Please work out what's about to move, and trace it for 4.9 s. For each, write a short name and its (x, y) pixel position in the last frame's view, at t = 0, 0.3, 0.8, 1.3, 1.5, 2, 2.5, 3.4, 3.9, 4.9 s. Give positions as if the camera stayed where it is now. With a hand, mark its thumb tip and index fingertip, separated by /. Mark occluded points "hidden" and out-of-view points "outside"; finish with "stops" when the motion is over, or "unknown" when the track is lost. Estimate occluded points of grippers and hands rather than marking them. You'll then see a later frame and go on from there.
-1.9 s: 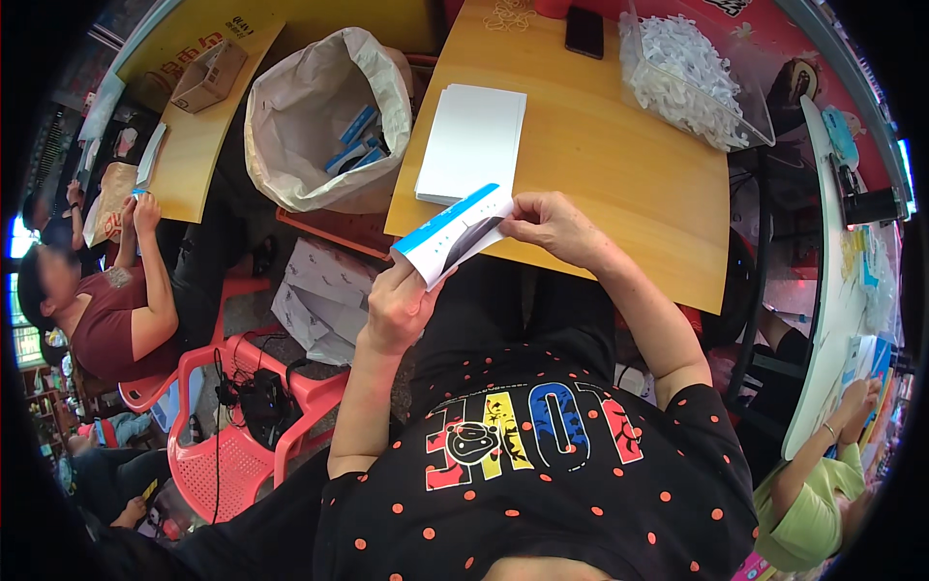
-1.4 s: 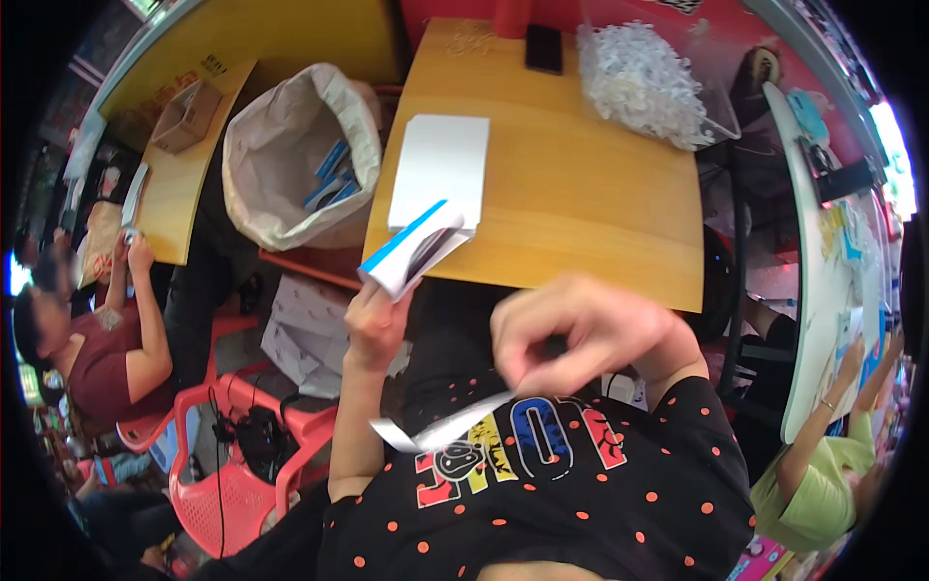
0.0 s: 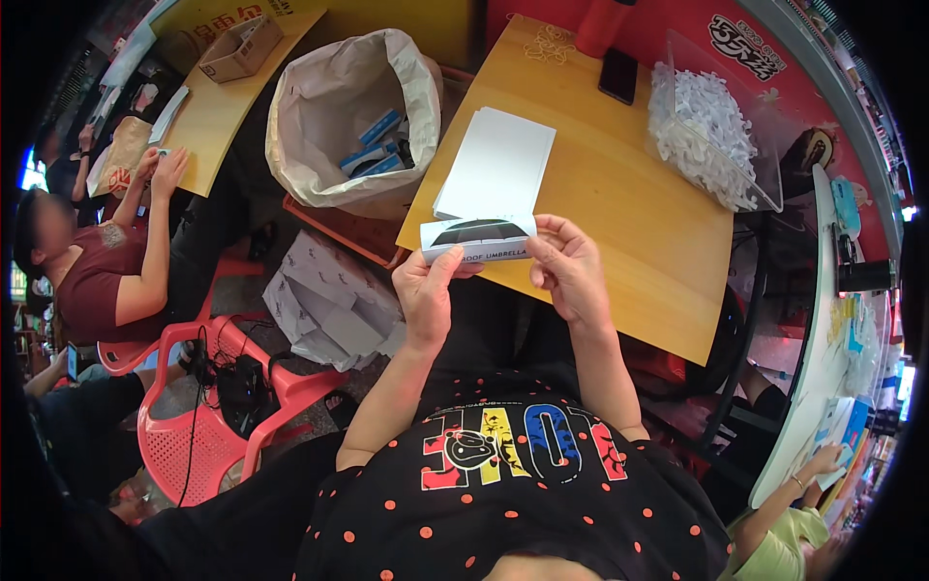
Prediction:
printed paper umbrella sleeve: (478, 240) (497, 246) (492, 277) (353, 146) (356, 158) stops
printed paper umbrella sleeve: (496, 163) (496, 163) (496, 163) (496, 163) (497, 168) (444, 274) (481, 282) (485, 267) stops
left hand: (455, 249)/(466, 245) (490, 256)/(484, 243) (433, 264)/(466, 272) (323, 163)/(325, 159) (359, 216)/(361, 206) (411, 238)/(433, 225) (448, 307)/(484, 296) (438, 287)/(468, 272) (457, 290)/(468, 277) (458, 285)/(479, 274)
right hand: (532, 243)/(529, 229) (515, 250)/(516, 240) (544, 258)/(525, 270) (512, 225)/(519, 199) (514, 235)/(514, 214) (514, 309)/(504, 299) (529, 261)/(520, 261) (531, 263)/(541, 267) (529, 260)/(526, 256) (530, 257)/(526, 257)

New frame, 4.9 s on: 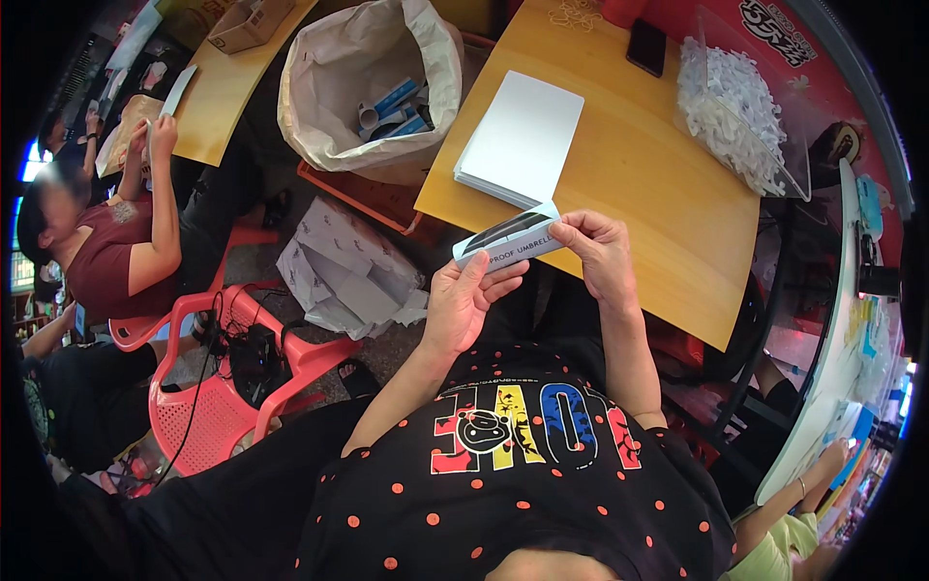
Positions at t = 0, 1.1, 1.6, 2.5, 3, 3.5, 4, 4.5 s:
printed paper umbrella sleeve: (508, 240) (497, 218) (494, 217) (493, 230) (484, 228) (483, 230) (476, 225) (486, 222)
left hand: (479, 253)/(501, 241) (499, 247)/(500, 227) (499, 245)/(497, 230) (488, 264)/(483, 251) (478, 261)/(474, 249) (479, 263)/(476, 251) (472, 257)/(468, 245) (486, 251)/(484, 238)
right hand: (555, 226)/(551, 226) (563, 232)/(563, 228) (557, 228)/(554, 220) (557, 227)/(554, 223) (549, 232)/(552, 236) (544, 233)/(545, 233) (540, 237)/(549, 226) (547, 230)/(552, 228)

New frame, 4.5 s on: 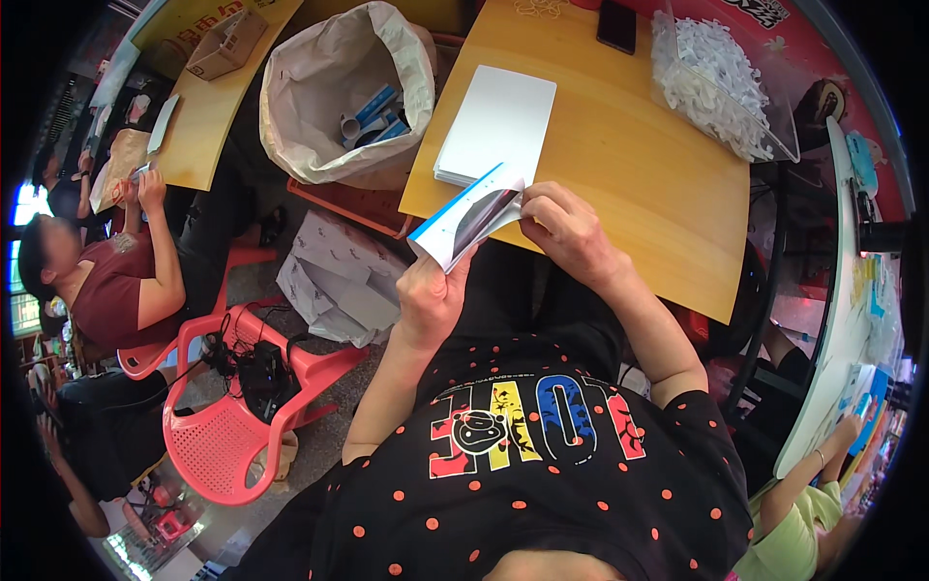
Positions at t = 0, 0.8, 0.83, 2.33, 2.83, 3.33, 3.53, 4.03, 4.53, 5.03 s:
printed paper umbrella sleeve: (466, 216) (468, 227) (469, 227) (468, 204) (483, 209) (494, 214) (495, 211) (498, 214) (468, 228) (371, 106)
left hand: (469, 245)/(466, 232) (466, 259)/(461, 247) (467, 259)/(462, 247) (434, 216)/(451, 205) (454, 223)/(474, 211) (472, 230)/(485, 215) (498, 226)/(489, 211) (449, 216)/(476, 214) (414, 231)/(417, 239) (363, 191)/(363, 174)
right hand: (529, 218)/(532, 216) (528, 222)/(527, 222) (527, 223)/(529, 223) (572, 188)/(573, 180) (543, 202)/(547, 206) (519, 218)/(515, 206) (516, 215)/(516, 203) (549, 199)/(531, 204) (535, 204)/(524, 216) (520, 181)/(529, 146)

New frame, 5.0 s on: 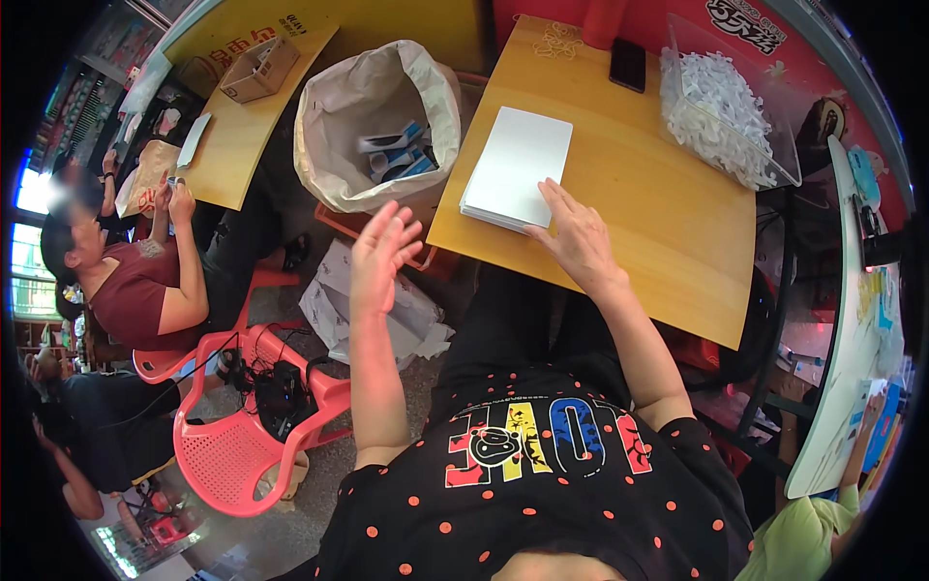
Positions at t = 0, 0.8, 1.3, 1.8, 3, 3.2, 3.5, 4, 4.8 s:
printed paper umbrella sleeve: (518, 167) (488, 259) (516, 268) (524, 260) (519, 259) (518, 260) stops
left hand: (395, 221)/(394, 205) (460, 248)/(461, 220) (480, 291)/(506, 276) (495, 297)/(508, 283) (498, 281)/(511, 269) (497, 279)/(510, 267) stops
right hand: (540, 217)/(548, 184) (551, 304)/(547, 294) (553, 250)/(549, 250) (566, 257)/(572, 256) (560, 254)/(561, 252) (559, 255)/(560, 252) (557, 252)/(556, 250) (557, 249)/(555, 246) (548, 253)/(547, 248)

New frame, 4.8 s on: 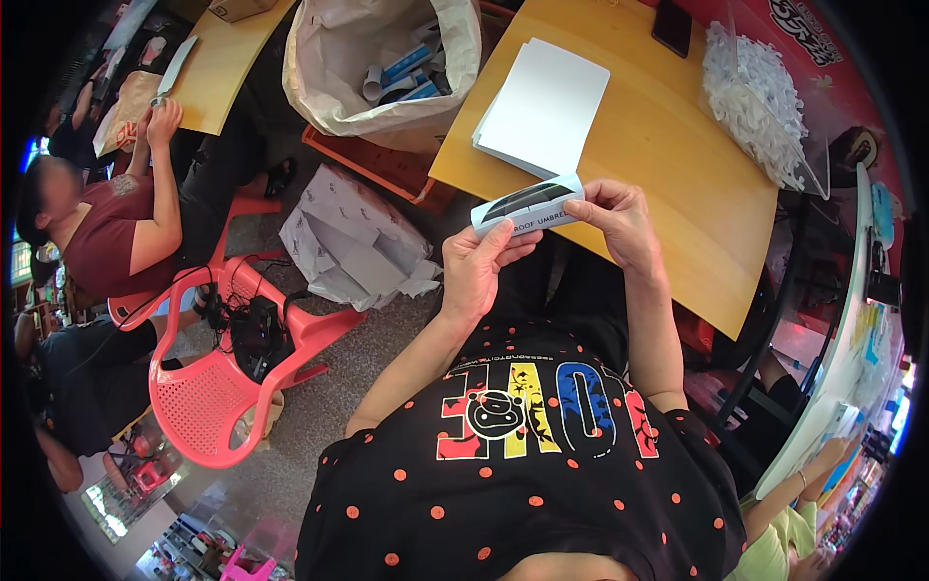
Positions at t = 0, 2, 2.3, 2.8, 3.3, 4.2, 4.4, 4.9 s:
printed paper umbrella sleeve: (528, 208) (520, 206) (518, 200) (515, 199) (517, 184) (535, 195) (536, 198) (534, 212)
white adhesive backing strip: hidden hidden (529, 261) (799, 45) hidden hidden hidden hidden
left hand: (504, 222)/(518, 213) (511, 237)/(507, 222) (504, 237)/(511, 219) (485, 215)/(499, 203) (482, 190)/(497, 184) (512, 208)/(524, 199) (531, 210)/(527, 197) (487, 208)/(512, 210)
right hand: (569, 206)/(567, 199) (574, 213)/(579, 219) (549, 295)/(552, 295) (809, 114)/(802, 116) (602, 193)/(608, 187) (555, 204)/(563, 188) (552, 208)/(561, 192) (590, 211)/(576, 220)

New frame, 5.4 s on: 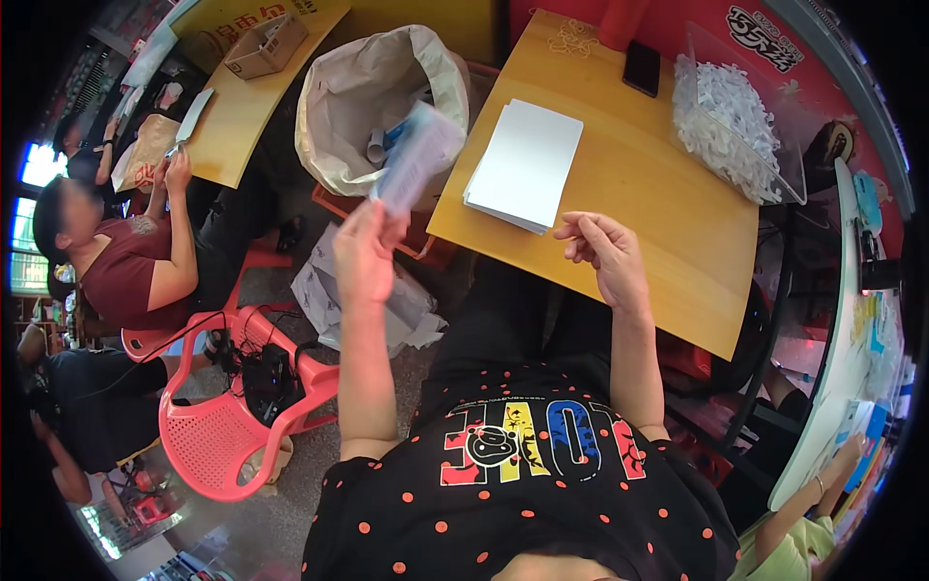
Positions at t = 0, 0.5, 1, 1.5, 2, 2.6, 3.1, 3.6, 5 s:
printed paper umbrella sleeve: (525, 163) (527, 161) (480, 242) (514, 257) (531, 243) (526, 251) (525, 254) (522, 256) (507, 253)
left hand: (383, 207)/(390, 201) (424, 243)/(429, 230) (411, 208)/(458, 198) (468, 267)/(490, 257) (467, 271)/(478, 257) (497, 278)/(512, 259) (502, 276)/(511, 264) (491, 266)/(505, 262) (497, 271)/(503, 260)
right hand: (582, 221)/(565, 220) (544, 222)/(544, 205) (549, 282)/(543, 271) (577, 249)/(573, 253) (577, 245)/(578, 242) (570, 248)/(579, 246) (568, 251)/(572, 254) (564, 255)/(568, 255) (564, 261)/(567, 244)

